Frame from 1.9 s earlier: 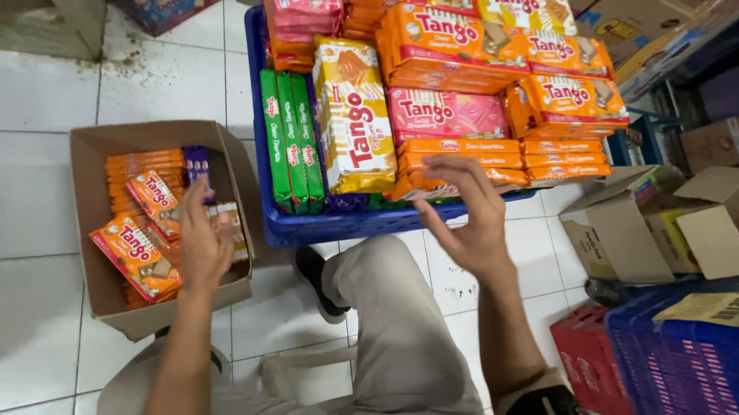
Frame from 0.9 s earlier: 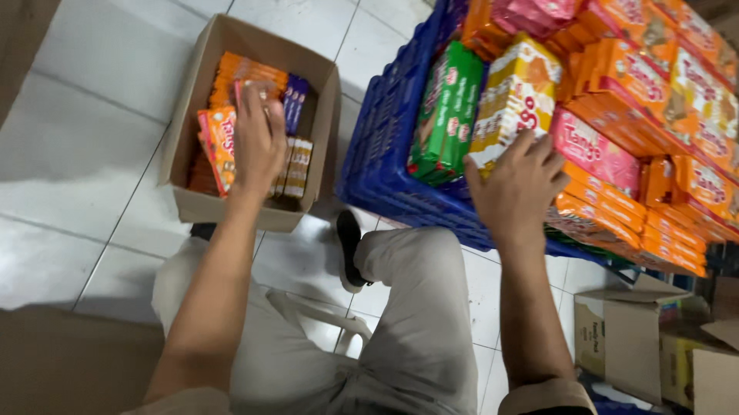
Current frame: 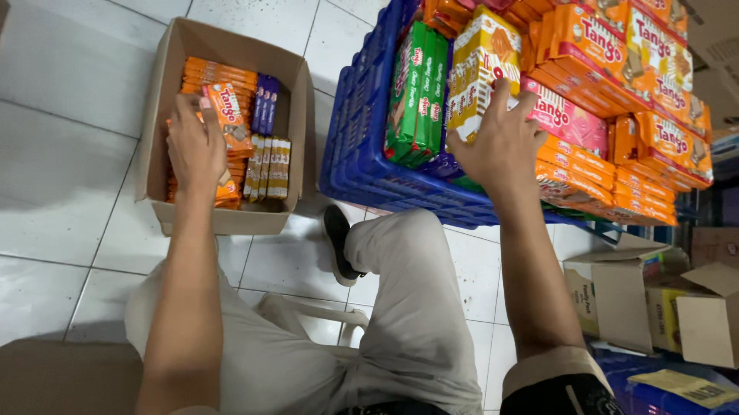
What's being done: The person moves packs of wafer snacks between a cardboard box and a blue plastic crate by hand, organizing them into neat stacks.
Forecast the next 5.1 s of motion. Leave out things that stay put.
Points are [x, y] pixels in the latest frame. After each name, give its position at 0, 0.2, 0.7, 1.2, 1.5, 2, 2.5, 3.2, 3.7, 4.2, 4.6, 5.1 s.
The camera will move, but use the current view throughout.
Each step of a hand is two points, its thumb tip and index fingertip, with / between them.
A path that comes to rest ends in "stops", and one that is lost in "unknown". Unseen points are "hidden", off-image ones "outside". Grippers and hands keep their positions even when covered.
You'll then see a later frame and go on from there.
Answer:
yellow and white wafer pack stack: [485, 78] [487, 77] [511, 105] [361, 176] [260, 154] [223, 149] [253, 186] [249, 200] [257, 201] [246, 200] [251, 203] [245, 200]
orange wafer pack stack: [199, 156] [199, 156] [199, 156] [199, 156] [199, 156] [199, 156] [205, 162] [208, 167] [209, 171] stops
left hand: [205, 105]/[202, 111] [209, 105]/[205, 111] [202, 107]/[204, 119] [190, 151]/[274, 119] [204, 124]/[241, 129] [137, 132]/[209, 145] [95, 120]/[137, 129] [120, 119]/[152, 124] [133, 127]/[157, 126] [144, 127]/[167, 127] [145, 120]/[172, 132] [148, 112]/[174, 127]
right hand: [450, 139]/[498, 96] [466, 131]/[523, 84] [545, 138]/[551, 117] [435, 210]/[439, 161] [296, 189]/[306, 137] [235, 169]/[255, 122] [262, 204]/[254, 170] [251, 213]/[241, 183] [251, 212]/[252, 200] [231, 208]/[235, 191] [267, 178]/[272, 184] [236, 214]/[240, 195]

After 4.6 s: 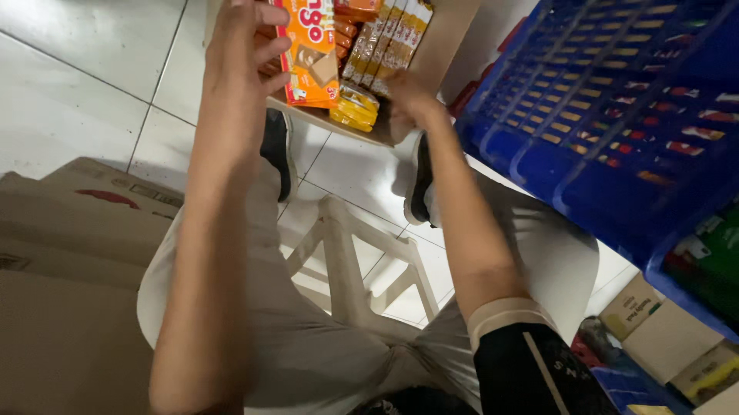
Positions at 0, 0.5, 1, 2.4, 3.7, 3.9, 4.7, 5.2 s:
orange wafer pack stack: [309, 48] [302, 46] [295, 47] [256, 26] outside outside stops
orange wafer pack stack: [360, 7] [360, 7] [360, 7] [360, 7] [360, 7] [360, 7] outside outside
left hand: [241, 23]/[286, 34] [250, 6]/[291, 21] [254, 3]/[293, 30] [325, 48]/outside [437, 123]/[391, 93] [437, 121]/[393, 94] [361, 90]/[313, 56] [371, 80]/[329, 59]
right hand: [389, 81]/[390, 84] [333, 123]/[344, 91] [331, 120]/[349, 91] [299, 154]/[368, 41] outside outside outside outside

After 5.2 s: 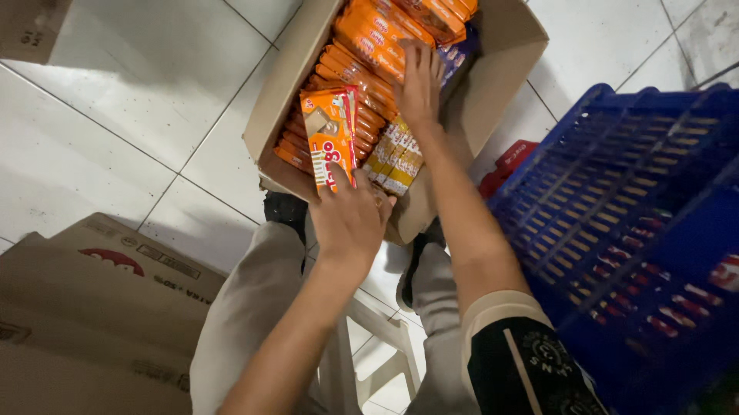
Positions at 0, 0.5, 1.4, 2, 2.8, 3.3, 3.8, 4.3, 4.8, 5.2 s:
orange wafer pack stack: [379, 40] [403, 25] [405, 14] stops
orange wafer pack stack: [330, 136] [330, 136] [325, 141] [371, 114] [374, 84] [378, 35] [385, 43] [376, 42] stops
orange wafer pack stack: hidden hidden hidden [333, 131] [333, 131] [333, 131] [333, 131] [341, 140] [348, 155] [354, 102]
left hand: [392, 206]/[357, 184] [398, 219]/[364, 178] [315, 167]/[281, 158] [357, 156]/[318, 107] [304, 139]/[276, 112] [368, 181]/[328, 150] [349, 177]/[306, 164] [327, 173]/[286, 161] [328, 171]/[287, 153] [306, 128]/[235, 104]
right hand: [398, 87]/[401, 50] [405, 46]/[416, 19] [288, 134]/[350, 80] [426, 84]/[404, 97] [388, 122]/[392, 66] [376, 62]/[376, 31] [354, 78]/[346, 47] [342, 141]/[356, 106] [360, 153]/[371, 117] [411, 97]/[414, 76]

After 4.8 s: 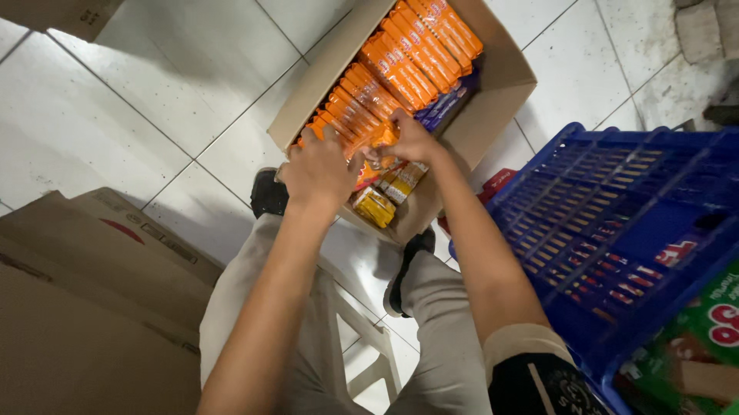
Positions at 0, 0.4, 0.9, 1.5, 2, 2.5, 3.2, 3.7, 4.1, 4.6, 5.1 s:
orange wafer pack stack: [372, 157] [392, 109] [389, 143] [371, 94] [382, 89] [383, 84] [392, 107] stops
left hand: [363, 163]/[328, 145] [363, 119]/[304, 94] [383, 119]/[350, 96] [382, 126]/[331, 97] [395, 142]/[353, 112] [401, 153]/[366, 119] [487, 206]/[459, 173] [604, 273]/[597, 255] [584, 264]/[592, 254] [602, 260]/[601, 248] [597, 373]/[621, 295]
right hand: [379, 159]/[389, 130] [434, 113]/[436, 98] [409, 165]/[389, 124] [381, 129]/[387, 96] [368, 102]/[378, 73] [360, 120]/[387, 82] outside outside outside outside outside

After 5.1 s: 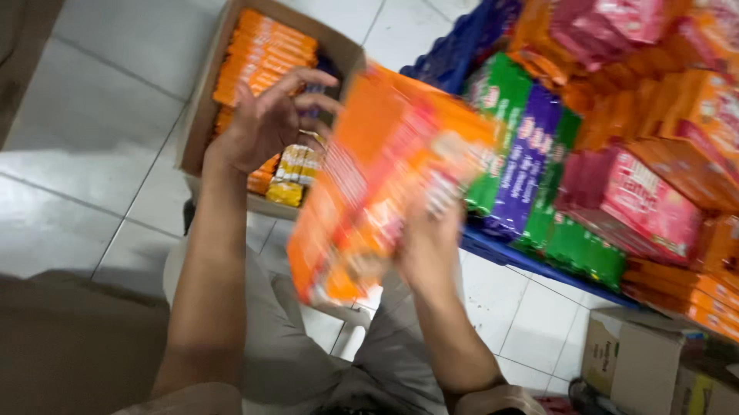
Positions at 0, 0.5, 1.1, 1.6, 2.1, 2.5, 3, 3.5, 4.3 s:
orange wafer pack stack: [381, 184] [259, 116] [258, 132] [266, 135] [248, 130] [247, 117] stops
purple wafer pack stack: [525, 161] [525, 161] [525, 161] [525, 161] [525, 161] [525, 161] [525, 161] [538, 152] [373, 137]
left hand: [241, 93]/[327, 93] [238, 100]/[232, 106] [189, 77]/[177, 79] [200, 86]/[180, 81] [234, 83]/[210, 70] [347, 94]/[331, 70] [442, 217]/[454, 103] [463, 216]/[475, 130] [255, 108]/[334, 65]
right hand: [414, 224]/[421, 218] [261, 136]/[275, 107] [272, 139]/[252, 119] [256, 132]/[251, 104] [255, 95]/[279, 58] [430, 260]/[443, 238] [485, 235]/[527, 172] [488, 233]/[533, 176] [422, 238]/[435, 195]

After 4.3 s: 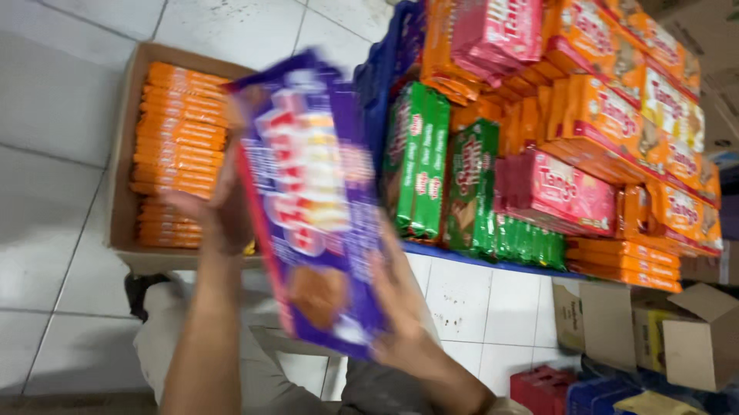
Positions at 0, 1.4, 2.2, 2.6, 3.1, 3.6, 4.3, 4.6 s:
purple wafer pack stack: [309, 202] [261, 110] [262, 113] [265, 113] [265, 106] [262, 106] [261, 113] [260, 112]
left hand: [176, 205]/[254, 137] [225, 176]/[194, 175] [241, 180]/[211, 181] [250, 184]/[215, 181] [259, 186]/[218, 178] [260, 191]/[224, 183] [267, 195]/[228, 185] [269, 197]/[231, 185]
right hand: [380, 290]/[384, 241] [255, 129]/[276, 108] [258, 132]/[276, 109] [261, 130]/[278, 107] [260, 124]/[264, 86] [265, 127]/[260, 87] [260, 135]/[263, 109] [258, 135]/[261, 106]

